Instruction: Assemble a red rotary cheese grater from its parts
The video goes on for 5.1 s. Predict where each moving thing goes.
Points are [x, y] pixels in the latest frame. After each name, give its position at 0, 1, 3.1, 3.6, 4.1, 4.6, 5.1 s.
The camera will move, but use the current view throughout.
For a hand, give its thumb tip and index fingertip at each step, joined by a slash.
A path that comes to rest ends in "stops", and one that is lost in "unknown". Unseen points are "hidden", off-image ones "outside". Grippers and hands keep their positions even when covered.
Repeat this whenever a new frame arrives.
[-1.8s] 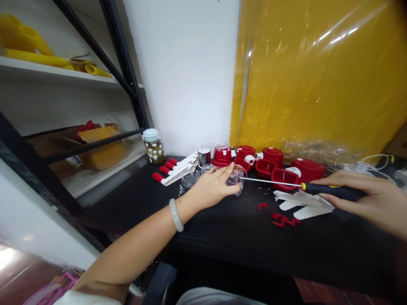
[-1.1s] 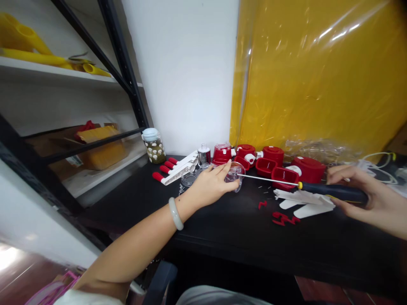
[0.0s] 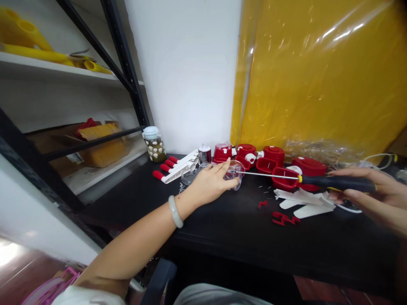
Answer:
right hand: [339, 191]/[335, 174] [342, 185]/[351, 172] [343, 174]/[343, 186] [342, 178]/[340, 176] [334, 176]/[331, 169] [332, 182]/[330, 170] [330, 174]/[322, 175]

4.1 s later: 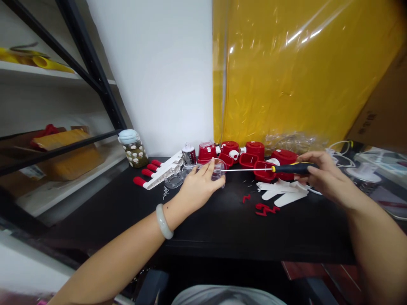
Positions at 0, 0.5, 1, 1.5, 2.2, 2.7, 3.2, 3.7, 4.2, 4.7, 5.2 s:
black and yellow screwdriver: [275, 169] [276, 172] [275, 176] [275, 174] [273, 174] [274, 175] [275, 172] [275, 175] [276, 173] [289, 173] [255, 189]
clear plastic grater housing: [214, 171] [214, 170] [214, 171] [214, 170] [212, 170] [212, 170] [213, 170] [213, 171] [213, 171] [213, 171] [204, 154]
left hand: [215, 183]/[222, 178] [214, 183]/[221, 177] [214, 185]/[221, 180] [214, 184]/[221, 179] [213, 184]/[220, 178] [213, 184]/[220, 179] [213, 184]/[221, 178] [212, 184]/[221, 180] [213, 184]/[221, 179] [214, 184]/[220, 176] [204, 169]/[202, 153]
right hand: [303, 166]/[301, 160] [302, 172]/[300, 161] [300, 164]/[294, 166] [296, 165]/[292, 165] [296, 165]/[292, 170] [296, 173]/[300, 180] [298, 174]/[296, 164] [294, 175]/[289, 172] [296, 174]/[294, 170] [310, 164]/[315, 159] [269, 180]/[277, 175]

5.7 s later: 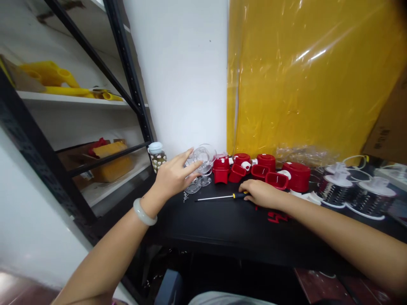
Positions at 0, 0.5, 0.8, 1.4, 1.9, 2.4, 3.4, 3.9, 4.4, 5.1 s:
black and yellow screwdriver: [233, 196] [233, 195] [233, 195] [233, 195] [233, 195] [233, 195] [233, 195] [233, 195] [232, 197] [301, 153]
clear plastic grater housing: [201, 162] [200, 165] [211, 165] [215, 162] [226, 162] [229, 165] [228, 169] [228, 169] [222, 166] [225, 169]
left hand: [199, 174]/[201, 163] [197, 174]/[203, 167] [204, 174]/[211, 169] [211, 172]/[217, 166] [227, 170]/[230, 161] [228, 178]/[232, 168] [232, 179]/[230, 165] [233, 179]/[230, 166] [225, 169]/[217, 158] [229, 178]/[229, 166]
right hand: [247, 198]/[241, 194] [214, 198]/[209, 196] [186, 199]/[182, 194] [196, 196]/[194, 197] [244, 167]/[244, 168] [239, 178]/[238, 179] [238, 177]/[232, 172] [238, 177]/[239, 173] [248, 204]/[244, 195] [317, 147]/[316, 147]

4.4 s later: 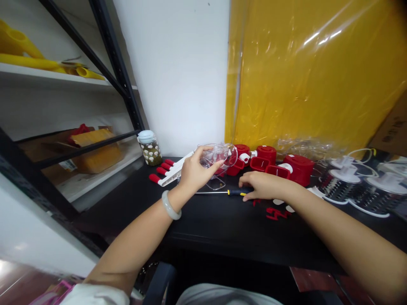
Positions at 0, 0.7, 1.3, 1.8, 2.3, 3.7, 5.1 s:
black and yellow screwdriver: [228, 192] [311, 145] [296, 155] [292, 156] [288, 158] [283, 181] [283, 184]
clear plastic grater housing: [218, 158] [221, 162] [228, 167] [228, 167] [227, 169] [224, 172] [224, 174]
left hand: [221, 162]/[212, 149] [225, 172]/[226, 158] [230, 179]/[233, 164] [231, 179]/[234, 165] [231, 181]/[235, 167] [226, 184]/[230, 176] [226, 185]/[230, 178]
right hand: [245, 200]/[241, 189] [330, 138]/[327, 138] [311, 149]/[312, 147] unknown

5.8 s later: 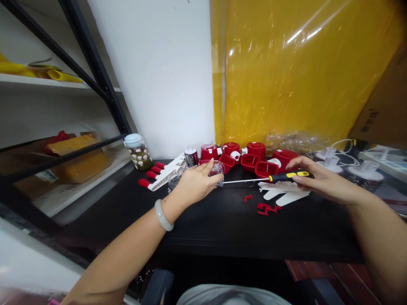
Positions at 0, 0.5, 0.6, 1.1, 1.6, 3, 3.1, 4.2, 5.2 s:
black and yellow screwdriver: [270, 179] [269, 178] [271, 181] [276, 173] [277, 170] [276, 172] [276, 172] [307, 163] [266, 182]
clear plastic grater housing: [213, 174] [213, 173] [214, 173] [213, 170] [213, 166] [213, 168] [212, 168] [218, 171] [196, 157]
left hand: [215, 184]/[219, 177] [216, 184]/[219, 177] [216, 184]/[219, 177] [216, 181]/[218, 173] [214, 178]/[216, 169] [213, 181]/[217, 171] [213, 181]/[217, 170] [220, 184]/[223, 172] [194, 159]/[188, 148]
right hand: [289, 176]/[287, 169] [293, 164]/[287, 170] [291, 166]/[288, 167] [301, 156]/[294, 163] [300, 159]/[299, 161] [303, 170]/[303, 155] [305, 171]/[305, 155] [338, 144]/[332, 153] [283, 169]/[285, 170]

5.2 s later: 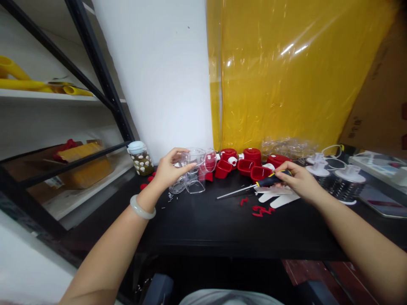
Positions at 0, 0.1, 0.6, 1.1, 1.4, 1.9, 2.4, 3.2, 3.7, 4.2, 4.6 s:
black and yellow screwdriver: [257, 185] [250, 183] [221, 190] [218, 192] [215, 190] [213, 186] stops
clear plastic grater housing: [196, 163] [193, 162] [190, 165] [200, 170] [199, 165] [196, 161] [204, 171] [222, 168] [244, 156] [333, 107] [270, 141]
left hand: [194, 165]/[188, 155] [191, 164]/[185, 153] [189, 168]/[183, 156] [200, 179]/[196, 164] [199, 173]/[194, 159] [195, 166]/[188, 153] [201, 176]/[197, 162] [225, 183]/[211, 148] [216, 182]/[206, 153] [201, 182]/[194, 158] [206, 186]/[205, 171]
right hand: [274, 173]/[277, 174] [266, 175]/[271, 175] [233, 183]/[237, 179] [230, 190]/[225, 186] [229, 182]/[223, 181] [223, 187]/[218, 184] [232, 171]/[228, 173] [225, 183]/[213, 154] [238, 154]/[234, 139] [321, 94]/[330, 86] [260, 131]/[262, 121]

